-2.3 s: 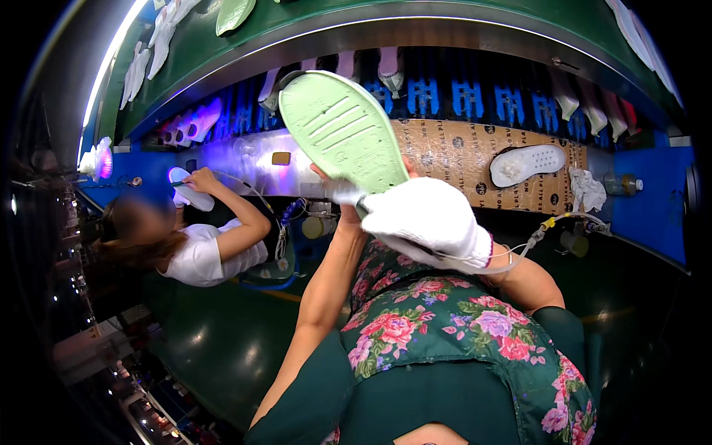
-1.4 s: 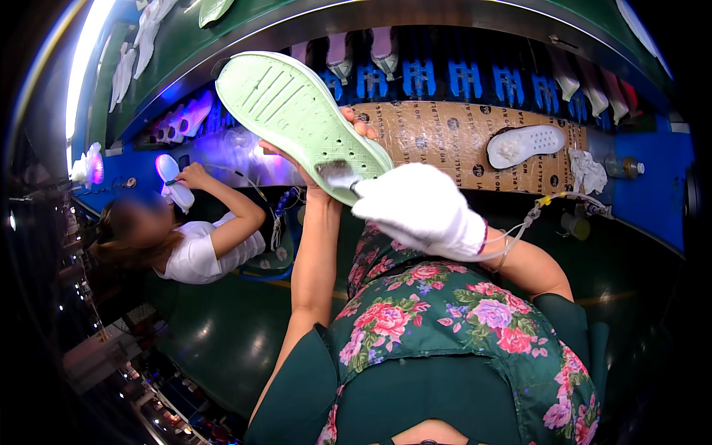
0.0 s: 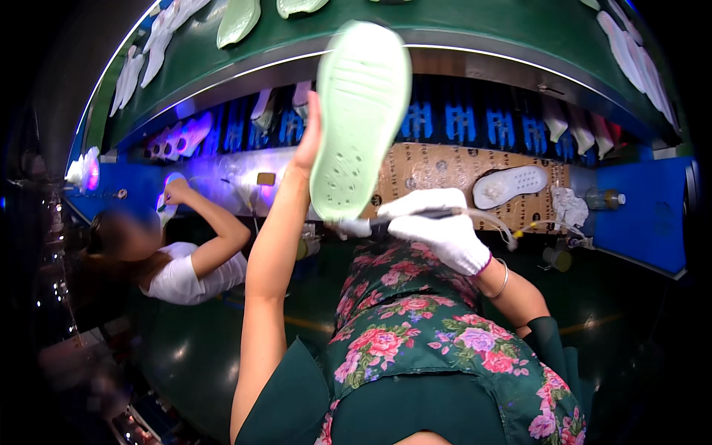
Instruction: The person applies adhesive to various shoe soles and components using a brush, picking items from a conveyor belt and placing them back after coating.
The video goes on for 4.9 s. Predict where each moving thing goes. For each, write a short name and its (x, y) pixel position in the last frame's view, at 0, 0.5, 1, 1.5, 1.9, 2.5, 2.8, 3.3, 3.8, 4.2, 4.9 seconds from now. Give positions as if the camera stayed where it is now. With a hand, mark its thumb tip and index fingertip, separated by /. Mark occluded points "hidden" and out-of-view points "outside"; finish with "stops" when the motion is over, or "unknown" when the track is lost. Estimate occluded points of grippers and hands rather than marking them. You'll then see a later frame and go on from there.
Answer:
light green shoe sole: (356, 122) (316, 102) (377, 174) (382, 184) (376, 179) (353, 155) (347, 147) (331, 140) (331, 133) (337, 128) (358, 137)
black-handled glue brush with feed tube: (380, 225) (404, 135) (394, 167) (382, 153) (382, 159) (360, 185) (347, 205) (361, 193) (353, 232) (365, 214) (352, 257)
left hand: (306, 92)/(373, 96) (251, 118)/(321, 67) (319, 202)/(386, 167) (349, 219)/(395, 182) (344, 207)/(393, 180) (316, 191)/(381, 151) (309, 182)/(375, 139) (298, 169)/(363, 127) (278, 168)/(361, 120) (284, 152)/(376, 127) (293, 120)/(380, 113)
right hand: (396, 230)/(390, 217) (429, 139)/(418, 118) (409, 187)/(409, 166) (393, 209)/(379, 171) (389, 213)/(379, 174) (380, 214)/(374, 189) (365, 232)/(357, 213) (372, 228)/(362, 211) (371, 253)/(365, 240) (377, 228)/(376, 217) (371, 276)/(361, 269)

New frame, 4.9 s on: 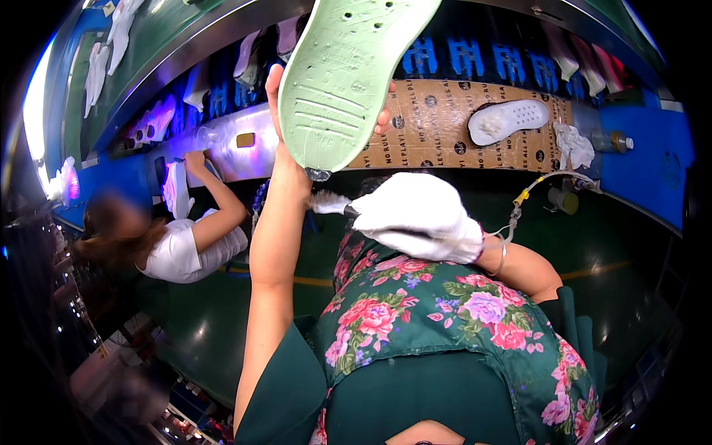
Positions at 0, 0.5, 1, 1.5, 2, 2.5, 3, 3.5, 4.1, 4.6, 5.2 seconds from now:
light green shoe sole: (343, 72) (372, 68) (341, 59) (335, 54) (332, 78) (315, 103) (235, 119) (163, 24) (164, 10) (158, 18) (158, 18)
white shoe sole: hidden hidden hidden hidden (120, 53) (120, 53) (120, 53) (120, 53) (120, 53) (121, 58) (147, 176)
black-handled glue brush with feed tube: (353, 209) (360, 198) (351, 160) (355, 154) (352, 144) (328, 164) (373, 121) (371, 125) (363, 121) (370, 122) (380, 97)
left hand: (264, 65)/(366, 43) (293, 54)/(380, 53) (257, 60)/(370, 37) (254, 60)/(355, 30) (269, 86)/(331, 60) (269, 125)/(327, 90) (191, 173)/(250, 100) (148, 69)/(189, 21) (190, 14)/(149, 16) (135, 61)/(128, 60) (128, 216)/(122, 210)
right hand: (377, 229)/(364, 223) (386, 222)/(370, 216) (376, 185)/(368, 173) (375, 172)/(373, 159) (371, 154)/(365, 133) (352, 190)/(327, 185) (387, 129)/(384, 117) (382, 126)/(383, 111) (374, 120)/(373, 107) (378, 120)/(380, 107) (391, 96)/(389, 80)

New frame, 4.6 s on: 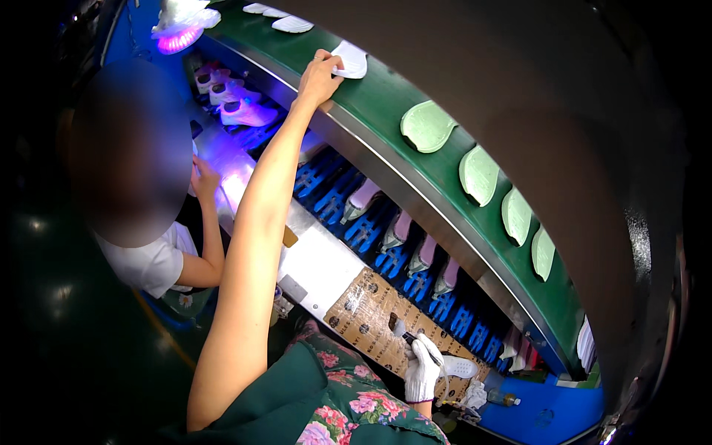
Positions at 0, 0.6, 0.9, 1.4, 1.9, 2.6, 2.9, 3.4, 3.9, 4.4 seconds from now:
white shoe sole: (349, 60) (287, 230) (375, 361) (399, 368) (426, 360) (427, 356) (416, 345) (417, 331) (418, 320) (422, 317)
black-handled glue brush with feed tube: (409, 338) (437, 338) (438, 358) (442, 370) (460, 355) (449, 356) (436, 355) (411, 377) (409, 369) (421, 376)
left hand: (340, 75)/(340, 66) (206, 211)/(202, 189) (375, 299)/(385, 288) (375, 331)/(413, 358) (396, 328)/(438, 329) (401, 330)/(430, 332) (389, 321)/(420, 317) (374, 306)/(428, 331) (370, 297)/(429, 330) (380, 282)/(432, 323)
right hand: (418, 343)/(421, 334) (445, 344)/(449, 333) (448, 366)/(452, 352) (444, 382)/(448, 372) (454, 371)/(465, 364) (440, 376)/(448, 369) (428, 377)/(435, 369) (409, 392)/(419, 384) (401, 389)/(407, 386) (416, 393)/(424, 386)

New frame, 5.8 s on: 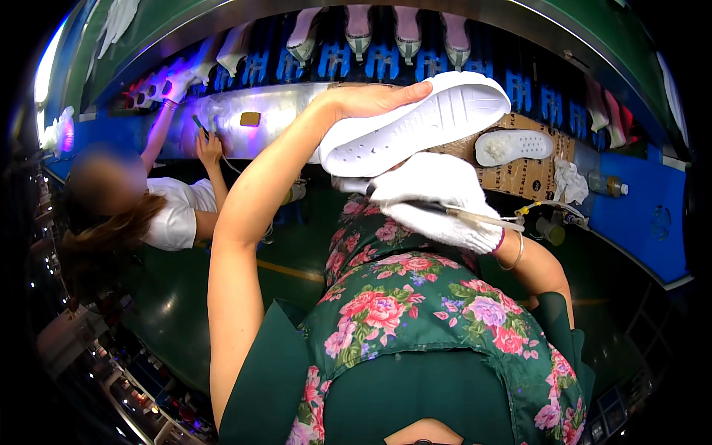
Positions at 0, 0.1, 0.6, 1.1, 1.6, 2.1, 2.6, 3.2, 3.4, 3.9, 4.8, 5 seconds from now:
white shoe sole: (414, 126) (416, 127) (397, 113) (392, 140) (378, 119) (389, 113) (391, 91) (381, 84) (369, 77) (359, 75) (400, 68) (420, 80)
black-handled glue brush with feed tube: (373, 189) (381, 177) (439, 109) (414, 154) (400, 126) (394, 114) (384, 108) (403, 106) (415, 110) (386, 166) (391, 173) (394, 176)
left hand: (432, 84)/(420, 107) (442, 91)/(425, 105) (379, 88)/(423, 101) (326, 120)/(386, 106) (333, 132)/(405, 102) (361, 136)/(420, 114) (357, 112)/(435, 95) (338, 96)/(418, 75) (327, 92)/(413, 69) (309, 93)/(402, 61) (315, 70)/(421, 72) (333, 65)/(426, 80)
right hand: (393, 208)/(382, 197) (399, 198)/(390, 186) (452, 123)/(453, 104) (429, 173)/(427, 154) (417, 167)/(416, 138) (406, 154)/(407, 122) (403, 148)/(405, 121) (411, 149)/(411, 124) (417, 149)/(418, 132) (403, 187)/(397, 172) (406, 198)/(398, 184) (411, 199)/(409, 186)

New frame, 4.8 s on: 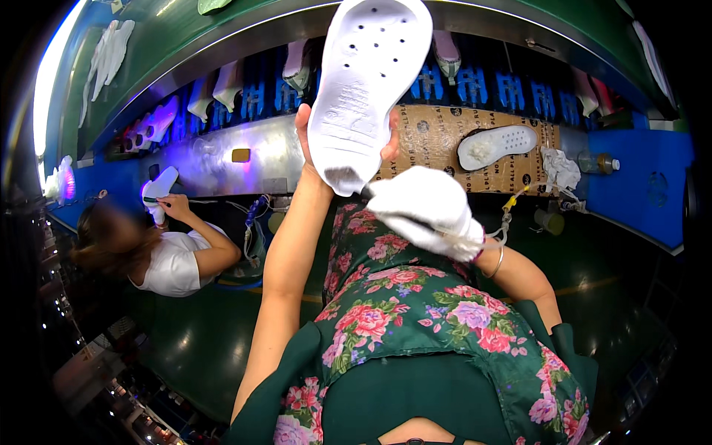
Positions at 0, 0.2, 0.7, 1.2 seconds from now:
white shoe sole: (363, 91) (384, 99) (403, 108) (370, 85)
left hand: (286, 106)/(383, 91) (301, 98)/(390, 97) (316, 92)/(398, 92) (287, 90)/(389, 80)

